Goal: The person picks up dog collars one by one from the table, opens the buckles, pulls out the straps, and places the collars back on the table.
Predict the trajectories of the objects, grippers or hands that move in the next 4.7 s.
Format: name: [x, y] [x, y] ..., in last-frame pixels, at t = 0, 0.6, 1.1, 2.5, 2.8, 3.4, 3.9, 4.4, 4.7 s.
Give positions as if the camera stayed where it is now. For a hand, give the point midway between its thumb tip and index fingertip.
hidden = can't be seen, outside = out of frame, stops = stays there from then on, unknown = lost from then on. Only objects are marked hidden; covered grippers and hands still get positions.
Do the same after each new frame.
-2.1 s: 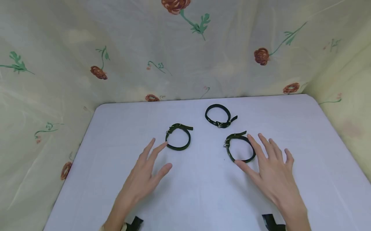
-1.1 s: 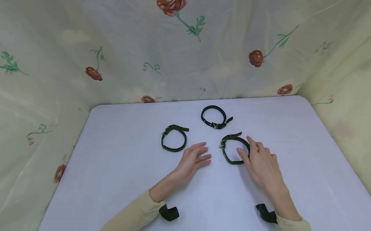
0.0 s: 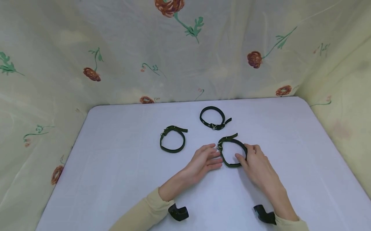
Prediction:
green dog collar: [233, 152] [225, 154] [217, 158] [200, 174] stops
left hand: [220, 145] [214, 149] [206, 152] [197, 165] [199, 166] [196, 164] [199, 165] stops
right hand: [245, 147] [237, 147] [227, 151] [203, 163] [200, 167] [203, 164] [200, 167] stops

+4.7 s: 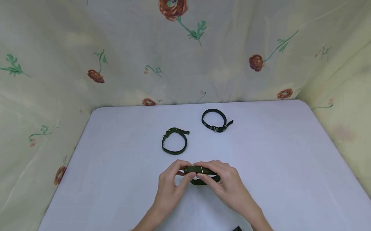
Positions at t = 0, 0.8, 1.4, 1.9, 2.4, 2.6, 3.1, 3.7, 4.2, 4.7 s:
green dog collar: [202, 175] [205, 174] [195, 175] [195, 177] [196, 179] [198, 180] [196, 184] [203, 189] [201, 187] [205, 180]

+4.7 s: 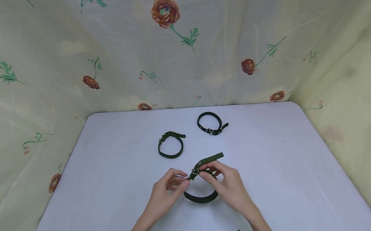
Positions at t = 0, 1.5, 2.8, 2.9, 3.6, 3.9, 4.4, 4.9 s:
green dog collar: [201, 183] [202, 181] [199, 181] [199, 182] [202, 195] [198, 189] [191, 171] [192, 176]
left hand: [196, 174] [196, 172] [197, 166] [198, 166] [183, 164] [166, 162] [151, 166] [151, 170]
right hand: [204, 168] [208, 162] [205, 163] [204, 164] [224, 152] [240, 153] [246, 159] [248, 161]

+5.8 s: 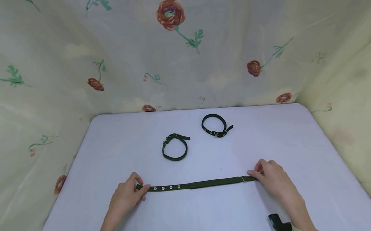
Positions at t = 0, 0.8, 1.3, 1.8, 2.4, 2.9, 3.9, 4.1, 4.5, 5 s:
green dog collar: [175, 147] [175, 147] [175, 147] [179, 149] [184, 164] [188, 187] [199, 184] stops
left hand: [156, 180] [165, 157] [175, 142] [175, 141] [180, 154] [185, 172] [193, 176] [195, 174] stops
right hand: [254, 169] [229, 156] [197, 141] [194, 141] [198, 154] [197, 171] [200, 174] stops

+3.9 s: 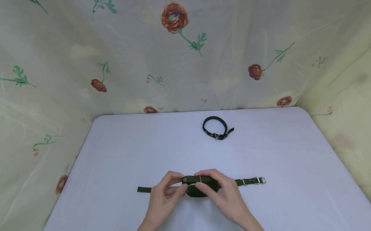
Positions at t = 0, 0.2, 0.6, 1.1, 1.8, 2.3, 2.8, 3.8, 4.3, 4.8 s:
green dog collar: [201, 185] [201, 183] [200, 185] [201, 183] [204, 183] [205, 181] [192, 184] [193, 185] [194, 194] [195, 192]
left hand: [194, 177] [196, 175] [198, 175] [198, 174] [194, 172] [198, 174] [200, 175] [201, 172] [201, 173] [197, 170]
right hand: [202, 175] [202, 173] [201, 174] [204, 173] [206, 170] [207, 169] [205, 169] [203, 172] [202, 176] [201, 178]

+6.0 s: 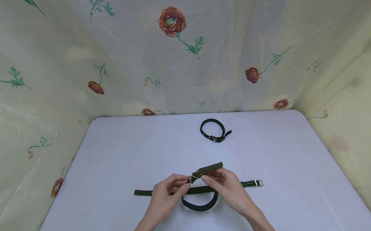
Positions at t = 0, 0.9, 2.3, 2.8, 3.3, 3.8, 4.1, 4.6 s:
green dog collar: [200, 189] [200, 191] [202, 191] [202, 202] [200, 198] [193, 175] [194, 168] [196, 171]
left hand: [197, 176] [197, 174] [197, 173] [193, 176] [172, 167] [154, 162] [153, 161] [156, 165]
right hand: [207, 169] [206, 170] [211, 166] [215, 164] [234, 159] [248, 154] [250, 160] [254, 162]

